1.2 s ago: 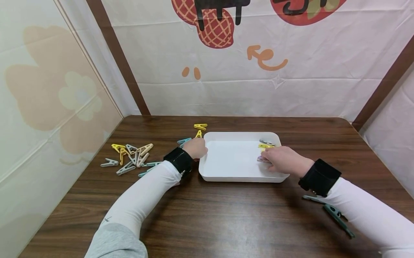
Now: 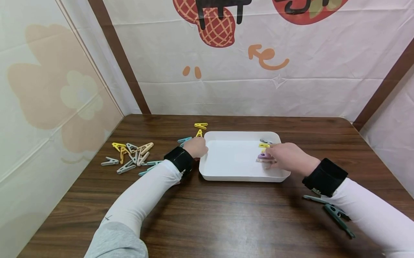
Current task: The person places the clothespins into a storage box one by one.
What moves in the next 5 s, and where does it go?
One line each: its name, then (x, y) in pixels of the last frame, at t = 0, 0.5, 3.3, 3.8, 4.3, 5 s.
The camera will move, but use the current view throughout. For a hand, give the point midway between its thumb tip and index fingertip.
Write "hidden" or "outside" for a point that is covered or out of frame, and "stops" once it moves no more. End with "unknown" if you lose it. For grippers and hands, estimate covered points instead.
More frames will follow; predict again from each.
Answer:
yellow clothespin: hidden (353, 210) hidden hidden (352, 181) (305, 154)
right hand: (260, 164) (277, 156) unknown

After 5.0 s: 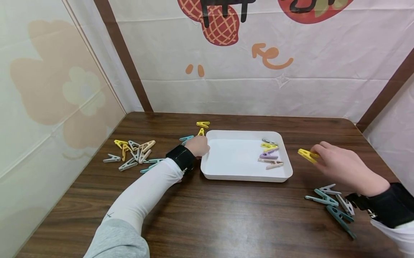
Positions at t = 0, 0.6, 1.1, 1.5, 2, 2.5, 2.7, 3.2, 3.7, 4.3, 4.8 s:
yellow clothespin: (308, 155) (279, 156) (274, 167) stops
right hand: (304, 160) (277, 159) (271, 170) (273, 171) (272, 170) (275, 164) (284, 163) (307, 174) (325, 186) stops

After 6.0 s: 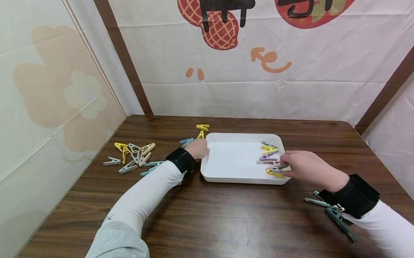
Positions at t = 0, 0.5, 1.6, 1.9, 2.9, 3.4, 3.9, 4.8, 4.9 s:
small gray clothespin: (277, 168) (271, 176) stops
gray clothespin: (347, 208) (347, 208) (347, 208) (347, 208) (347, 208) (349, 208) (346, 193) (274, 139) (270, 139)
right hand: (273, 172) (269, 177) (270, 174) (288, 167) (337, 199) (332, 197) (325, 185) (263, 144) (260, 143)

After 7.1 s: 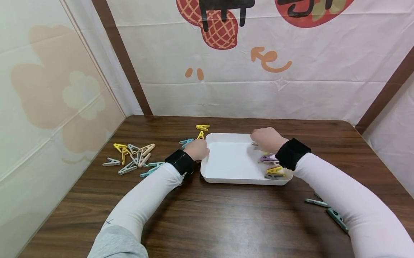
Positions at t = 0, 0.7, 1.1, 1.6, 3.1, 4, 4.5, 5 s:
large mint green clothespin: (318, 202) (318, 202) (318, 202) (320, 199) (281, 145) (253, 152) stops
right hand: (248, 144) (280, 148) (307, 170) (309, 200) (268, 150) (244, 153) (245, 153) (247, 153)

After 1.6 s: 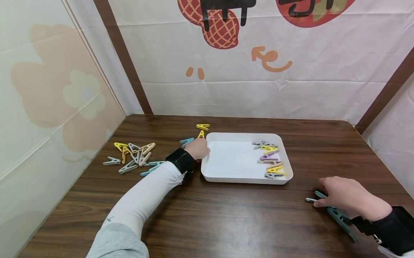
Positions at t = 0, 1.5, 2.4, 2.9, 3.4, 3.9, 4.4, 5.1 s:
large mint green clothespin: (320, 199) (282, 144) (254, 151) (253, 152) (255, 152) stops
right hand: (309, 199) (268, 150) (244, 153) (245, 152) (248, 153) (265, 145) (294, 166) unknown

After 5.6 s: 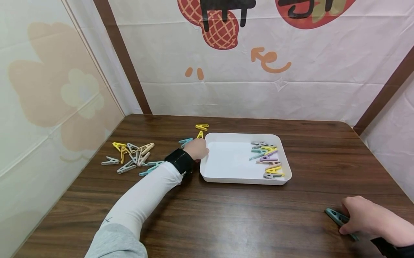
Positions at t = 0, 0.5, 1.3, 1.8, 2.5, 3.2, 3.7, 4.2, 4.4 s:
large dark teal clothespin: (334, 213) (331, 206) (281, 161) (263, 149) (253, 164) (254, 168) (256, 170) (258, 169) (260, 170)

